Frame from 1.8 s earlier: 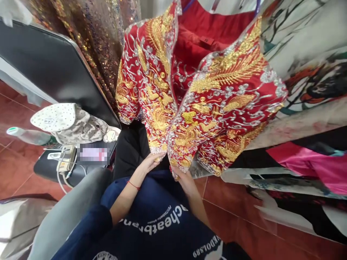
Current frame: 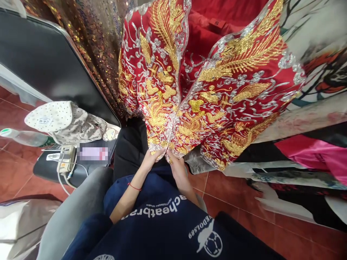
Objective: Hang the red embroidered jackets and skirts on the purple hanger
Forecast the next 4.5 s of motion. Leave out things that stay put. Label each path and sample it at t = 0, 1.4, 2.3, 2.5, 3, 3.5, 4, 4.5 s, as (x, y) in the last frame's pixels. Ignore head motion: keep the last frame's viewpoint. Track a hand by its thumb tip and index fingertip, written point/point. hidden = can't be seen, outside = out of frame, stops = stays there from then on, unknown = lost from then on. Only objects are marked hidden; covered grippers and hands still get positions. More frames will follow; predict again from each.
red and gold embroidered jacket: (192, 87) (192, 90) (198, 85) (198, 87) (192, 88) (193, 89) (196, 96) (197, 97)
left hand: (166, 149)/(164, 150) (168, 153)/(166, 149) (167, 158)/(166, 153) (165, 155)/(162, 151) (162, 140)/(159, 137) (160, 134)/(162, 135) (162, 132)/(163, 130) (166, 128)/(167, 124)
right hand: (168, 151)/(168, 148) (168, 152)/(169, 158) (176, 150)/(171, 152) (177, 150)/(172, 151) (168, 138)/(165, 138) (166, 111)/(164, 115) (165, 121)/(163, 121) (170, 123)/(168, 122)

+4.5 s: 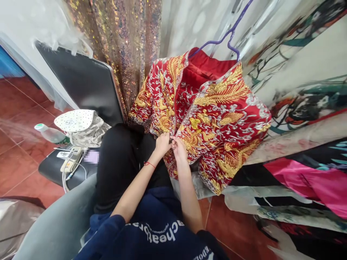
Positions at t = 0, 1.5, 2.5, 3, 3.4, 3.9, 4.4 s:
red and gold embroidered jacket: (198, 119) (190, 108) (185, 106) (190, 103) (190, 99) (185, 102) (185, 103)
left hand: (170, 142)/(171, 139) (172, 133)/(165, 134) (167, 85)/(163, 82) (173, 59)/(158, 68) (172, 57)/(155, 64) (167, 66)/(151, 75) (168, 68)/(152, 77)
right hand: (173, 137)/(171, 136) (175, 105)/(172, 107) (229, 89)/(225, 93) (242, 92)/(250, 102) (243, 84)/(249, 102) (254, 90)/(249, 107) (212, 101)/(248, 96)

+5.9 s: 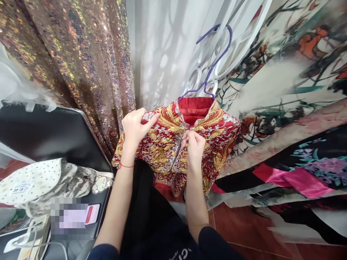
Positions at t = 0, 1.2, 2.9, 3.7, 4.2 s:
red and gold embroidered jacket: (178, 142) (180, 137) (193, 146) (222, 171) hidden
red embroidered skirt: (169, 184) (169, 184) (169, 184) (171, 147) (182, 154)
left hand: (158, 114)/(141, 123) (153, 122)/(143, 103) (143, 94)/(131, 79) (141, 108)/(137, 111) (144, 112)/(138, 114)
right hand: (186, 132)/(182, 140) (164, 164)/(165, 163) (229, 119)/(221, 124) (245, 140)/(255, 153) unknown

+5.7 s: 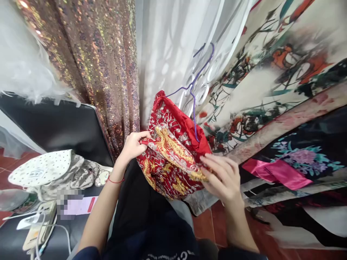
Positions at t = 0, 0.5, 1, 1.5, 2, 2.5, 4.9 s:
red and gold embroidered jacket: (171, 162) (172, 155) (167, 158) (165, 154) (161, 159) stops
left hand: (143, 146)/(147, 144) (140, 141)/(145, 140) (135, 148)/(133, 149) (139, 138)/(143, 136) (146, 140)/(151, 138) (147, 146)/(153, 142) unknown
right hand: (202, 171)/(198, 173) (191, 167)/(207, 153) (204, 148)/(207, 136) (201, 164)/(199, 158) (187, 173)/(184, 176) (186, 169)/(184, 168) (195, 124)/(185, 115)

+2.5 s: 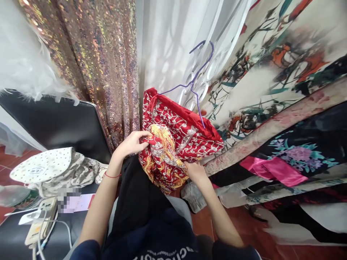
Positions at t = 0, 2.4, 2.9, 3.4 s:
red and gold embroidered jacket: (162, 157) (159, 156) (141, 115) (37, 116)
right hand: (185, 166)/(183, 166) (193, 120)/(183, 112) (151, 67)/(152, 65) (78, 139)/(71, 142)

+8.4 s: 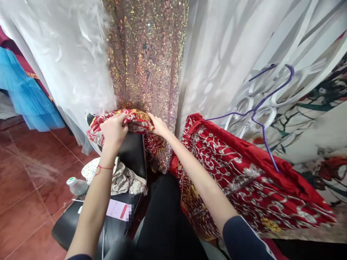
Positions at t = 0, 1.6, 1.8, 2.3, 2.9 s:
red and gold embroidered jacket: (125, 123) (118, 133) stops
red embroidered skirt: (241, 184) (241, 184) (248, 181) (242, 172) (241, 176)
left hand: (125, 125)/(129, 118) (203, 254)/(219, 229) (180, 138)/(192, 137) (199, 139)/(194, 136) (201, 137)/(194, 143)
right hand: (151, 128)/(147, 115) (168, 120)/(169, 108) (184, 123)/(184, 117) (212, 165)/(212, 160) (204, 161)/(199, 162)

